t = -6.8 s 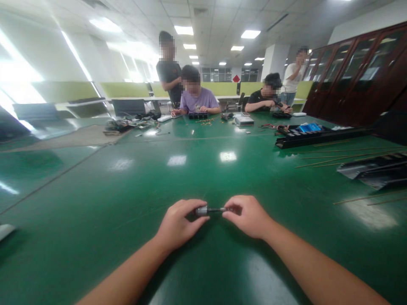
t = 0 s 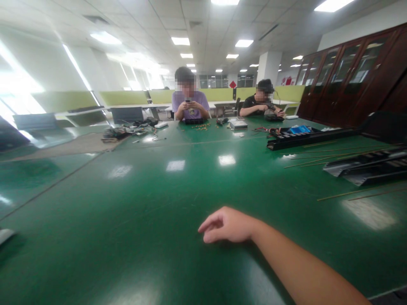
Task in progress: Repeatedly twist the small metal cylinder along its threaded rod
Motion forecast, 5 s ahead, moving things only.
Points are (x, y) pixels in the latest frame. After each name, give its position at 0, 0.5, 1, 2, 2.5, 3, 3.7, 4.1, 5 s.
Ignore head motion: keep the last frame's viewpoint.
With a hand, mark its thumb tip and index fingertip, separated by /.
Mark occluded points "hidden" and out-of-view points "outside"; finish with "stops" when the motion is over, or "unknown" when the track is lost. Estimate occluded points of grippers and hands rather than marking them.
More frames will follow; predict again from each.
small metal cylinder with threaded rod: hidden hidden (123, 211) (210, 216) stops
right hand: (204, 245)/(197, 233) (205, 246)/(198, 233) (212, 237)/(205, 220) (223, 219)/(217, 209) (219, 227)/(216, 217) (219, 223)/(216, 219) (219, 219)/(216, 218) stops

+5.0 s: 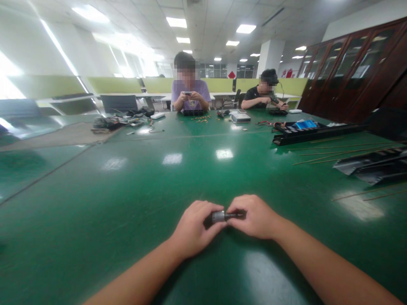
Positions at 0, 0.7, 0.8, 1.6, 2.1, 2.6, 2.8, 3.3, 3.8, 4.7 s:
small metal cylinder with threaded rod: (221, 216) (220, 216) (220, 215) (219, 213) (219, 212) (218, 212) (218, 211) (217, 210) (217, 209) (214, 208)
left hand: (225, 224)/(223, 213) (224, 223)/(223, 212) (223, 222)/(223, 211) (222, 221)/(221, 210) (221, 220)/(220, 208) (221, 219)/(219, 207) (220, 219)/(219, 207) (220, 218)/(219, 206) (220, 217)/(218, 205) (218, 216)/(216, 204)
right hand: (230, 221)/(229, 219) (230, 220)/(230, 218) (230, 220)/(229, 218) (231, 217)/(231, 216) (232, 217)/(232, 214) (233, 214)/(233, 213) (233, 215)/(234, 213) (234, 213)/(235, 212) stops

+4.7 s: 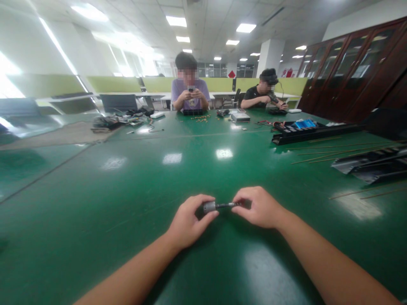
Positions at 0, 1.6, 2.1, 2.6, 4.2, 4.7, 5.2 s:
small metal cylinder with threaded rod: (212, 206) hidden hidden hidden hidden hidden (131, 211)
right hand: (235, 210)/(235, 208) (230, 210)/(231, 208) (225, 220)/(225, 216) (219, 240)/(215, 232) (226, 241)/(215, 230) (225, 243)/(214, 231) (231, 236)/(219, 223)

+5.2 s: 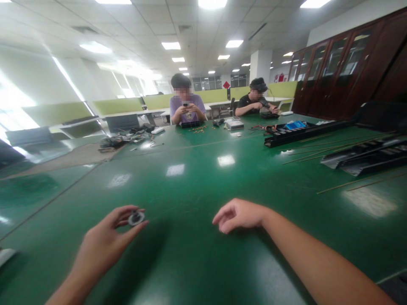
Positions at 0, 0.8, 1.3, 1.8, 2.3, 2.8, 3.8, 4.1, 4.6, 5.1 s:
small metal cylinder with threaded rod: (136, 219) (210, 221) stops
left hand: (158, 217)/(149, 208) (211, 227)/(213, 214) (213, 228)/(212, 219) stops
right hand: (224, 235)/(214, 224) (219, 227)/(217, 215) (224, 228)/(218, 221) (222, 226)/(218, 222) (221, 225)/(217, 223) (221, 224)/(219, 224) (222, 223)/(222, 223) (222, 224)/(223, 223) (223, 223)/(225, 222) (224, 221)/(226, 220)

